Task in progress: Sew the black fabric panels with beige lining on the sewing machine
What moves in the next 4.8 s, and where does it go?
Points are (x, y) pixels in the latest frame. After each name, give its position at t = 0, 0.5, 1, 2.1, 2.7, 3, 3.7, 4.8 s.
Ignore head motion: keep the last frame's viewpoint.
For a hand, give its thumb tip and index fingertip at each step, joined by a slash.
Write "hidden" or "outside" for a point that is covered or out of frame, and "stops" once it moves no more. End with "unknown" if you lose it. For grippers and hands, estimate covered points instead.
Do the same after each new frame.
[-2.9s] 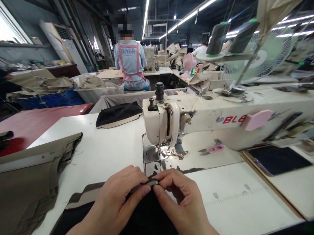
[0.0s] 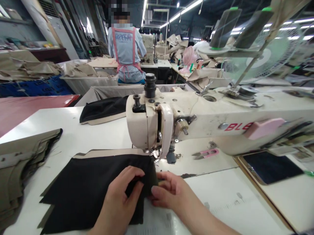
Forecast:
black fabric panel with beige trim: (101, 188) (104, 188) (105, 187) (107, 161) (109, 210) (111, 207) (112, 208) (122, 204)
olive fabric panel: (103, 191) (104, 190) (105, 190) (107, 165) hidden hidden (128, 208) hidden
left hand: (140, 179)/(145, 177) (150, 197)/(157, 189) (151, 196)/(158, 190) (140, 151)/(140, 150) (150, 185)/(143, 169) (152, 171)/(148, 168) (142, 167)/(141, 160) (150, 162)/(151, 167)
right hand: (150, 184)/(150, 177) (151, 187)/(148, 198) (160, 206)/(148, 196) (159, 173)/(150, 162) (152, 220)/(147, 200) (161, 189)/(156, 174) (150, 177)/(147, 173) (151, 173)/(149, 172)

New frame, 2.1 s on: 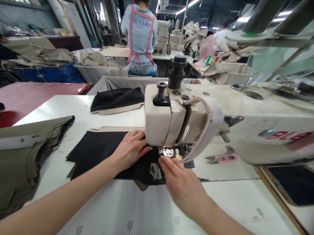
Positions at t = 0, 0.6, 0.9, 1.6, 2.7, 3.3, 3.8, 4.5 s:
black fabric panel with beige trim: (115, 153) (117, 205) (118, 203) (119, 203) (129, 200) (138, 195) (141, 187) (131, 214)
olive fabric panel: (115, 157) hidden hidden (136, 206) hidden hidden hidden (145, 225)
left hand: (149, 147)/(149, 145) (158, 184)/(152, 166) (162, 170)/(157, 166) (151, 164)/(150, 156) (160, 161)/(161, 166) (156, 157)/(156, 161) (156, 148)/(155, 158) outside
right hand: (168, 173)/(159, 160) (162, 226)/(156, 201) (173, 195)/(166, 175) (160, 177)/(157, 172) (161, 173)/(158, 171) (163, 175)/(156, 168) (161, 170)/(159, 167) outside

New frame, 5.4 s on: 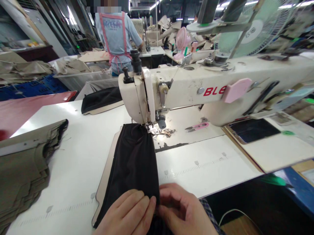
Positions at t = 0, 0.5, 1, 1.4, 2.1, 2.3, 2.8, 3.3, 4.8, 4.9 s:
black fabric panel with beige trim: (130, 180) (130, 157) (127, 142) (125, 134) (112, 155) (112, 152) (113, 151) (109, 148) (103, 149) (104, 145)
left hand: (145, 216)/(156, 205) (147, 157)/(152, 143) (141, 159)/(148, 158) (137, 143)/(147, 142) (135, 160)/(140, 147) (140, 154)/(149, 147) (149, 136)/(148, 139) (146, 133)/(146, 134) (148, 148)/(154, 146) (148, 145)/(153, 145)

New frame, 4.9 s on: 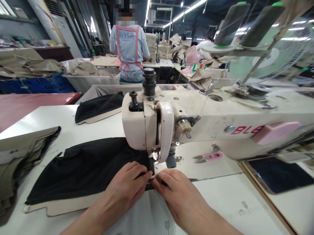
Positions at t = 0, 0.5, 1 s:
black fabric panel with beige trim: (92, 174) (96, 164) (97, 165)
left hand: (148, 179)/(155, 178) (146, 165)/(152, 167) (146, 167)/(152, 168)
right hand: (162, 190)/(151, 181) (168, 186)/(149, 169) (171, 182)/(152, 168)

